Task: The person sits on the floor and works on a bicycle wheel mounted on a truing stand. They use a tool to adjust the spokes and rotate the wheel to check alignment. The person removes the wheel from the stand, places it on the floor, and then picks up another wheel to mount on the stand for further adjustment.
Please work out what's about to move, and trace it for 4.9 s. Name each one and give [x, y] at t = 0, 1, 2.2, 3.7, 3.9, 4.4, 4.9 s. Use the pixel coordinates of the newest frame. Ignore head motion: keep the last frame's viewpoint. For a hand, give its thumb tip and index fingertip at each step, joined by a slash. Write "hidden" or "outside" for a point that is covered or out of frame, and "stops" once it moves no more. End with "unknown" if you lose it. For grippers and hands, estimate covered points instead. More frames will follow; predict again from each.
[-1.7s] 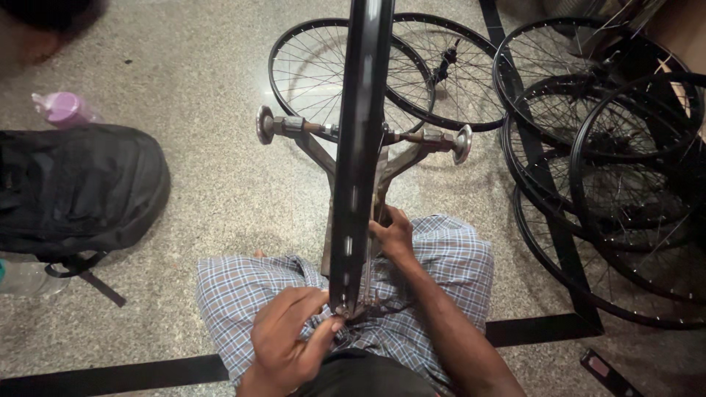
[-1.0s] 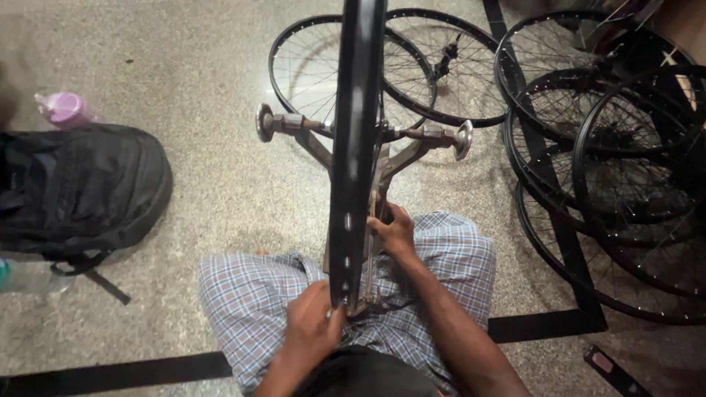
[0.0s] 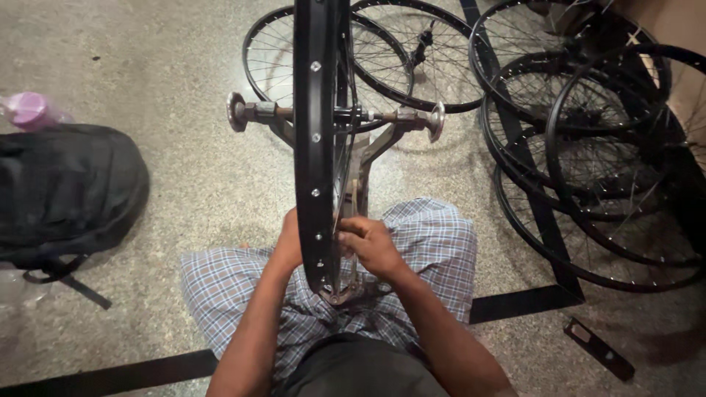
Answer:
black bicycle wheel: [320, 127] [324, 124] [323, 120] [330, 124] [337, 122] [324, 119] [325, 120]
small round metal spoke wrench: [344, 234] [346, 248] [364, 217] hidden hidden hidden hidden
left hand: [333, 223]/[332, 215] [346, 242]/[339, 242] [339, 205]/[346, 203] [344, 238]/[335, 227] [340, 239]/[343, 234] [341, 243]/[338, 233] [333, 237]/[341, 246]
right hand: [340, 238]/[335, 232] [339, 266]/[339, 252] [370, 226]/[364, 204] [348, 233]/[341, 221] [343, 235]/[343, 231] [344, 262]/[347, 248] [342, 269]/[342, 257]

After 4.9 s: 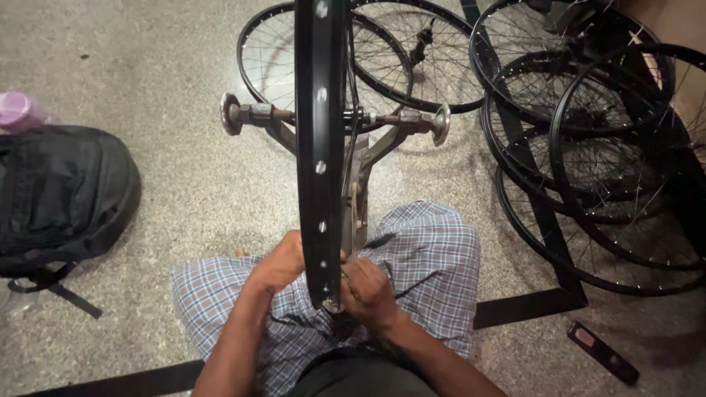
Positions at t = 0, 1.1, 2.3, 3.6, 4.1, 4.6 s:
black bicycle wheel: [322, 127] [324, 131] [321, 129] [336, 129] [317, 134] [331, 131]
small round metal spoke wrench: hidden [352, 261] [347, 232] hidden hidden hidden
left hand: [331, 245]/[339, 254] [331, 203]/[342, 200] [333, 239]/[335, 233] [328, 277]/[341, 261] [342, 262]/[345, 255] [337, 265]/[339, 263]
right hand: [340, 278]/[341, 265] [354, 268]/[356, 254] [343, 238]/[341, 226] [341, 316]/[341, 305] [342, 295]/[341, 281] [354, 302]/[349, 290]

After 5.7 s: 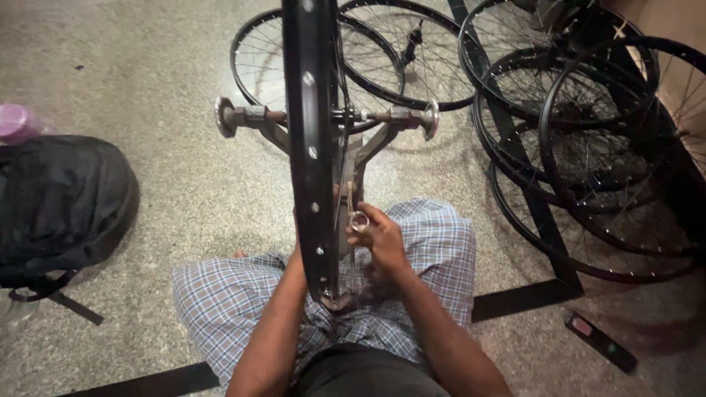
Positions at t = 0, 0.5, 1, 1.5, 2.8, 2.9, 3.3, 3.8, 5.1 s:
black bicycle wheel: [314, 127] [311, 122] [313, 122] [316, 124] [326, 128] [319, 127] [320, 128] [321, 126] [330, 126]
small round metal spoke wrench: [359, 221] [341, 218] [344, 235] [347, 253] hidden hidden [352, 219] hidden hidden
left hand: [340, 206]/[337, 192] [327, 219]/[323, 218] [328, 235]/[336, 229] [337, 240]/[330, 234] [342, 253]/[334, 242] [338, 240]/[337, 235] [308, 214]/[312, 196] [303, 193]/[295, 176] [321, 271]/[317, 253]
right hand: [361, 225]/[357, 207] [338, 220]/[335, 214] [339, 232]/[334, 227] [340, 257]/[341, 241] [346, 259]/[341, 250] [340, 250]/[335, 228] [352, 217]/[346, 207] [345, 210]/[351, 204] [346, 204]/[358, 212]

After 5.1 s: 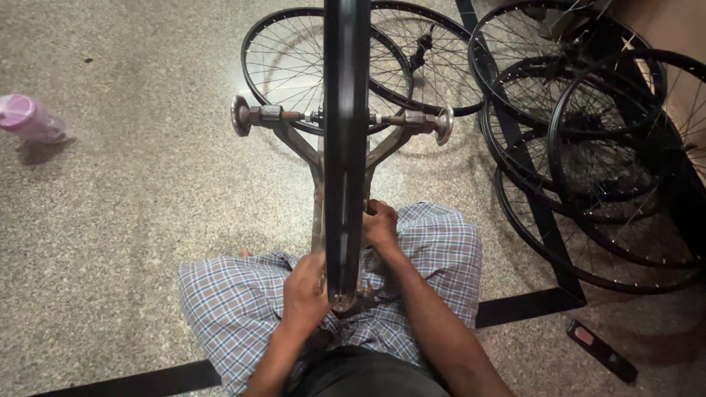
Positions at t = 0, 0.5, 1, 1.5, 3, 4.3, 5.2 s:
black bicycle wheel: [346, 128] [348, 129] [342, 129] [346, 129] [339, 130] [324, 128] [326, 124]
small round metal spoke wrench: hidden hidden hidden hidden hidden [352, 233] [350, 253]
left hand: [333, 272]/[329, 253] [338, 271]/[335, 259] [338, 277]/[334, 258] [339, 274]/[330, 258] [333, 309]/[317, 290] [340, 247]/[334, 236] [357, 244]/[339, 249]
right hand: [356, 206]/[367, 215] [356, 207]/[366, 215] [354, 207]/[360, 204] [355, 208]/[360, 204] [353, 212]/[360, 204] [351, 238]/[348, 225] [351, 273]/[345, 258]

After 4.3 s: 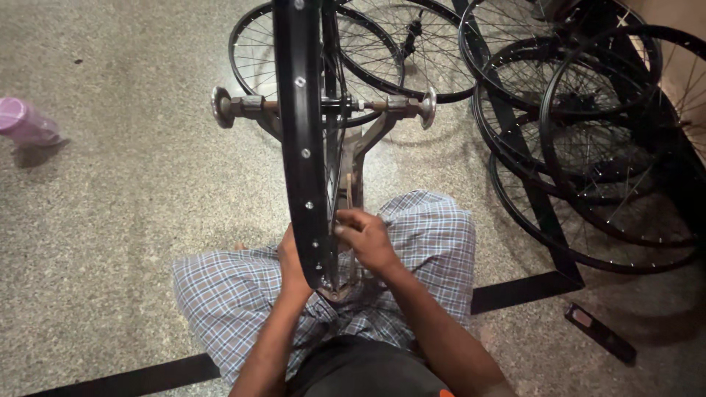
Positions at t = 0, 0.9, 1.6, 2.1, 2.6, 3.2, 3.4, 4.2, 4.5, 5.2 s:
black bicycle wheel: [308, 119] [309, 115] [315, 122] [327, 117] [309, 118] [316, 117] [319, 115] [317, 120] [322, 121] [318, 126]
small round metal spoke wrench: [341, 224] [337, 244] hidden hidden [357, 215] [343, 215] hidden hidden hidden hidden
left hand: [327, 238]/[321, 227] [344, 235]/[328, 240] [340, 240]/[340, 235] [323, 207]/[324, 195] [345, 214]/[334, 193] [335, 236]/[333, 230] [328, 227]/[335, 226] [314, 258]/[333, 256] [342, 243]/[337, 233] [338, 263]/[339, 257]
right hand: [339, 229]/[336, 216] [338, 263]/[332, 248] [337, 257]/[332, 242] [338, 241]/[343, 239] [359, 218]/[356, 199] [330, 222]/[332, 214] [337, 225]/[331, 221] [333, 302]/[336, 294] [342, 269]/[344, 264] [347, 287]/[345, 282]

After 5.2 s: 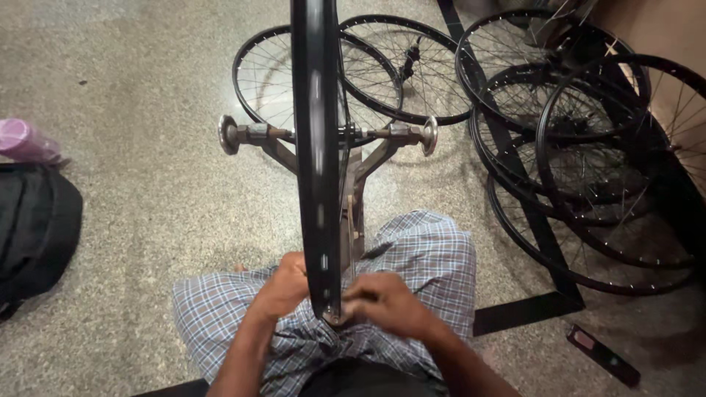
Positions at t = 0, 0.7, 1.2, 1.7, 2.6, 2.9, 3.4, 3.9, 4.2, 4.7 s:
left hand: [338, 279]/[339, 273] [325, 233]/[321, 217] [308, 222]/[299, 197] [280, 179]/[291, 94] [315, 281]/[309, 259] [323, 279]/[318, 256] [328, 278]/[321, 257] [330, 282]/[324, 268] [330, 282]/[322, 264] [330, 290]/[326, 281]
right hand: [347, 303]/[345, 299] [346, 228]/[341, 218] [345, 224]/[355, 214] [347, 219]/[350, 216] [344, 217]/[350, 221] [344, 218]/[348, 215] stops

